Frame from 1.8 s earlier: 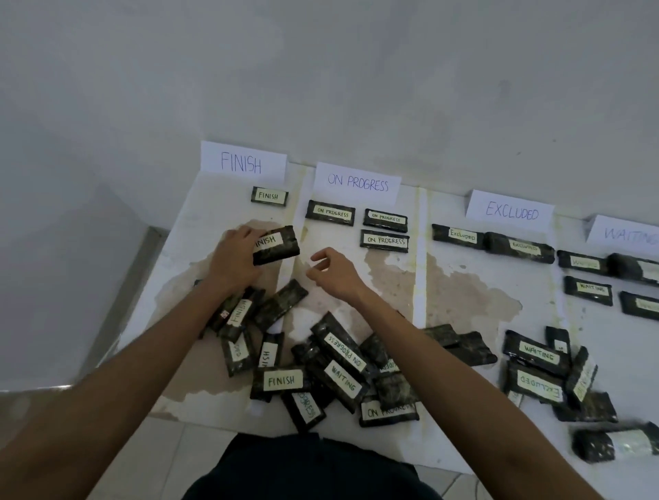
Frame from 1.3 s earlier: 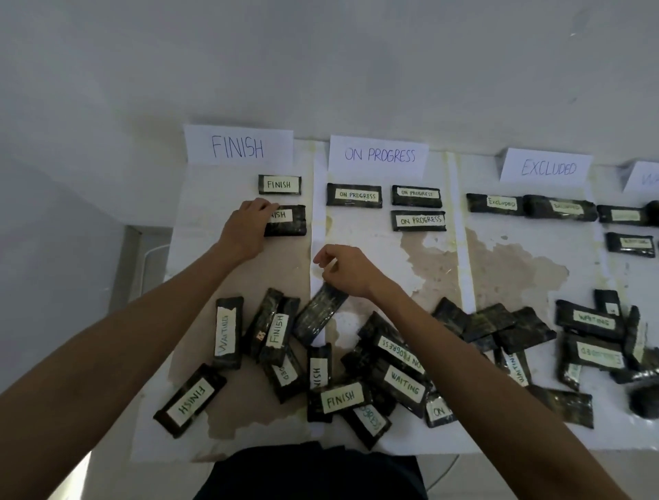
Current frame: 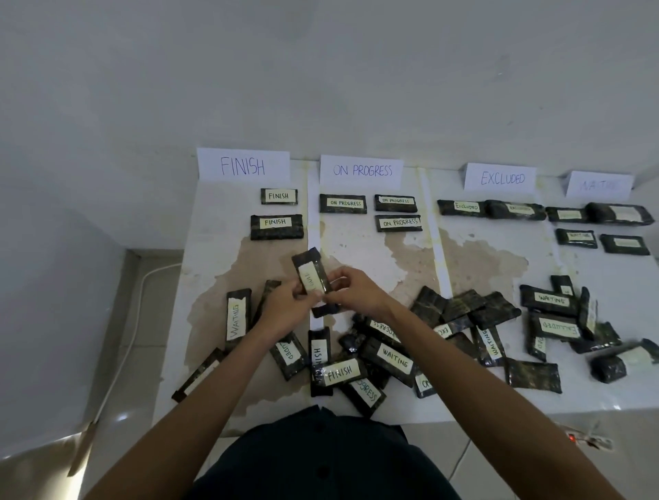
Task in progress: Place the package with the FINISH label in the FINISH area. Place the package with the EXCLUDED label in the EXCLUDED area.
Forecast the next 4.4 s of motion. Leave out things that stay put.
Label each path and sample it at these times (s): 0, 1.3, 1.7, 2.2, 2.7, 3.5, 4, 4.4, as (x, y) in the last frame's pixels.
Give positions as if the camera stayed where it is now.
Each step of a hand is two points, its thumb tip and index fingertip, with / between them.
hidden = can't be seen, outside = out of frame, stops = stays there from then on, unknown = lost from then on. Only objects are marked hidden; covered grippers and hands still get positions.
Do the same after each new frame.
black package labeled EXCLUDED: (314, 280) (463, 247) (464, 230) stops
wide black package labeled FINISH: (494, 309) (494, 309) (494, 309) (494, 309) (488, 307) (492, 303) (433, 290) (343, 271)
left hand: (318, 292)/(316, 283) (464, 256)/(463, 234) (463, 235)/(466, 218) (464, 236)/(473, 216) (483, 310)/(480, 296) (476, 305)/(473, 281) (420, 285)/(402, 266) (307, 285)/(296, 264)
right hand: (327, 301)/(329, 287) (502, 266)/(496, 259) (500, 250)/(495, 244) (512, 258)/(503, 249) (510, 306)/(493, 297) (510, 324)/(501, 283) (456, 311)/(438, 275) (360, 290)/(350, 259)

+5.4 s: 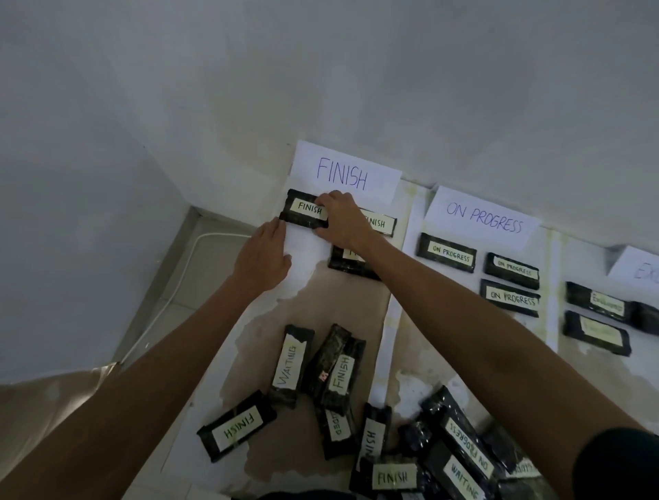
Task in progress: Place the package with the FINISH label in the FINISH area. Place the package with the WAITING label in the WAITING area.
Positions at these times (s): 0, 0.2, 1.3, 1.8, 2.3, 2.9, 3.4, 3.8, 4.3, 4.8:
black package labeled WAITING: (290, 364) (290, 364) (301, 353) (321, 342) (422, 370) (598, 434) outside outside outside outside
left hand: (287, 253)/(278, 220) (288, 262)/(278, 231) (305, 383)/(287, 349) (315, 375)/(308, 324) (409, 401)/(413, 349) (586, 460)/(596, 410) outside outside outside outside
right hand: (315, 230)/(319, 202) (316, 233)/(318, 204) (326, 376)/(330, 336) (350, 372)/(348, 346) (460, 401)/(455, 378) (644, 468)/(640, 446) outside outside outside outside

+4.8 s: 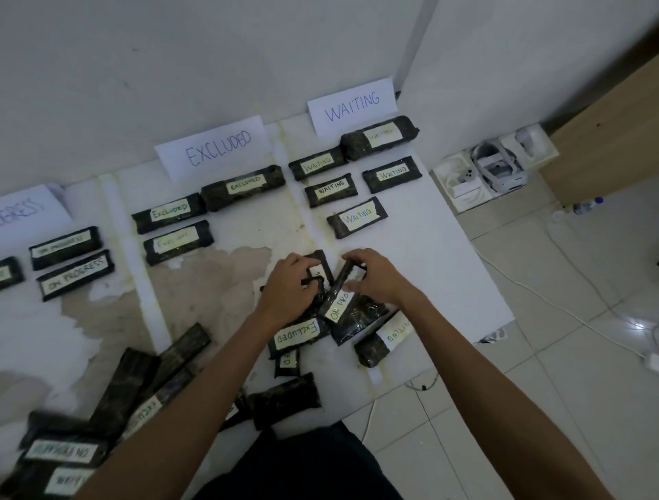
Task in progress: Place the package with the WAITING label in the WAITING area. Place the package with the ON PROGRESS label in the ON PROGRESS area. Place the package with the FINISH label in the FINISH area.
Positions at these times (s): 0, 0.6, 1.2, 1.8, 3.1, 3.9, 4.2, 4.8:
black package labeled ON PROGRESS: (343, 292) (275, 306) (104, 335) (96, 301) (88, 307) stops
black package labeled FINISH: (126, 390) (126, 390) (126, 390) (134, 389) (3, 402) outside outside outside
left hand: (316, 279)/(319, 260) (270, 328)/(256, 281) (103, 361)/(87, 324) (98, 322)/(78, 289) (21, 393)/(35, 398) outside outside outside
right hand: (343, 288)/(343, 258) (287, 298)/(292, 283) (142, 332)/(150, 312) (155, 370)/(124, 359) (13, 444)/(24, 420) outside outside outside

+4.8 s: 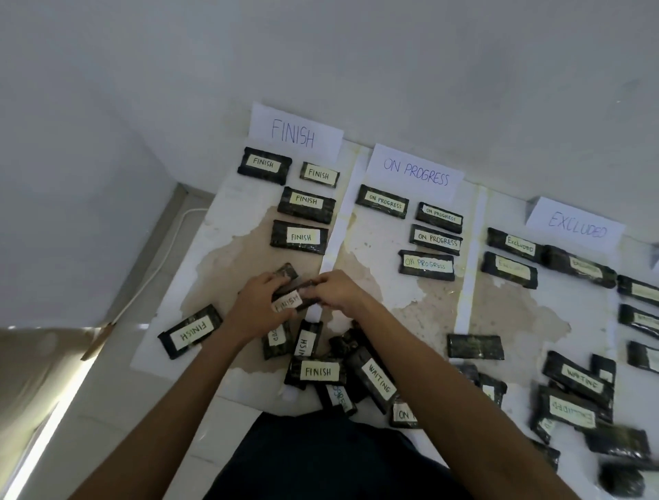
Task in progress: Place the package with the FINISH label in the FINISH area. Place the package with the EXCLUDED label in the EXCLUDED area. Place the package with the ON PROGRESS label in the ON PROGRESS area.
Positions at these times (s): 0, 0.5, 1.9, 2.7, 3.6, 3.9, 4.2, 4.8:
narrow black package labeled FINISH: (291, 298) (262, 271) (253, 193) stops
narrow black package labeled EXCLUDED: (282, 275) (282, 275) (278, 277) (347, 296) (510, 298) stops
black package labeled ON PROGRESS: (475, 346) (475, 346) (475, 346) (475, 346) (475, 346) (475, 346) (480, 349) (497, 335)
left hand: (294, 308)/(287, 275) (256, 288)/(258, 255) (253, 273)/(265, 259) (351, 314)/(342, 279) (504, 305)/(513, 281) (507, 306)/(514, 283) (508, 312)/(508, 298) (477, 334)/(476, 311)
right hand: (299, 292)/(306, 295) (298, 267)/(302, 267) (297, 283)/(289, 275) (334, 335)/(338, 336) (524, 362)/(520, 356) (527, 359)/(522, 348) (498, 371)/(493, 339) (520, 344)/(512, 338)

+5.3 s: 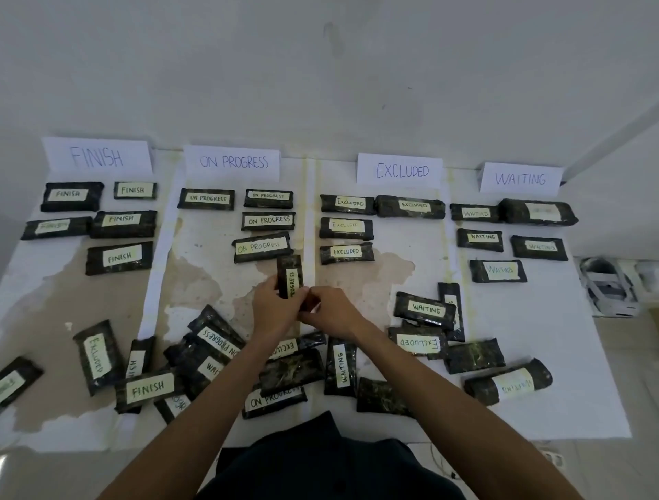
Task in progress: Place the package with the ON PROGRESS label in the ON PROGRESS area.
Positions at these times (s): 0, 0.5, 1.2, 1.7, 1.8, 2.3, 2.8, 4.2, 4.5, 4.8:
black package labeled ON PROGRESS: (290, 280) (229, 273) (214, 227) (208, 227) stops
black package labeled ON PROGRESS: hidden hidden (219, 346) (214, 340) (219, 341) (222, 326) (194, 283) (196, 253) stops
wide black package labeled ON PROGRESS: (217, 322) (217, 322) (217, 322) (217, 322) (217, 322) (217, 322) (217, 322) (189, 323) (202, 322) (211, 337)
left hand: (304, 284)/(291, 278) (234, 288)/(223, 258) (204, 234)/(214, 216) (205, 308)/(218, 296) (201, 330)/(212, 315) (214, 352)/(217, 321) (171, 293)/(186, 266) (181, 314)/(196, 317) (179, 316)/(188, 311) (198, 320)/(199, 318)
right hand: (294, 314)/(300, 307) (265, 293)/(265, 290) (248, 271)/(242, 260) (208, 362)/(223, 324) (221, 365)/(230, 328) (211, 339)/(221, 339) (209, 311)/(220, 307) (184, 343)/(185, 323) (223, 313)/(223, 296) (213, 326)/(222, 312)

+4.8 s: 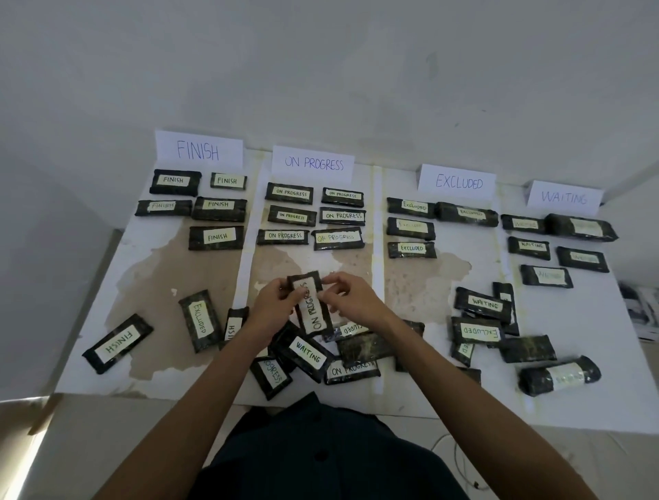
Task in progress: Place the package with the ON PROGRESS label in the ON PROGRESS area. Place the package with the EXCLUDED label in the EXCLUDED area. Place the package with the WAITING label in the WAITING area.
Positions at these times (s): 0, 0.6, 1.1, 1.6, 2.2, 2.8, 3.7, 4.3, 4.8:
wide black package labeled ON PROGRESS: (310, 303) (335, 279) (344, 260) (337, 260) stops
slim shiny package labeled EXCLUDED: (348, 330) (348, 330) (353, 325) (364, 296) (328, 281) (313, 293) (429, 275) (484, 232) (486, 230)
left hand: (302, 287)/(299, 286) (333, 295)/(330, 259) (336, 270)/(340, 243) (342, 263)/(334, 243) (318, 304)/(320, 281) (303, 312)/(300, 287) (395, 282)/(402, 263) (452, 237)/(459, 224) (453, 231)/(466, 219)
right hand: (318, 291)/(321, 282) (354, 274)/(357, 272) (367, 316)/(362, 305) (373, 307)/(368, 292) (344, 294)/(347, 277) (325, 295)/(323, 275) (451, 289)/(450, 271) (478, 312)/(470, 289) (484, 316)/(476, 289)

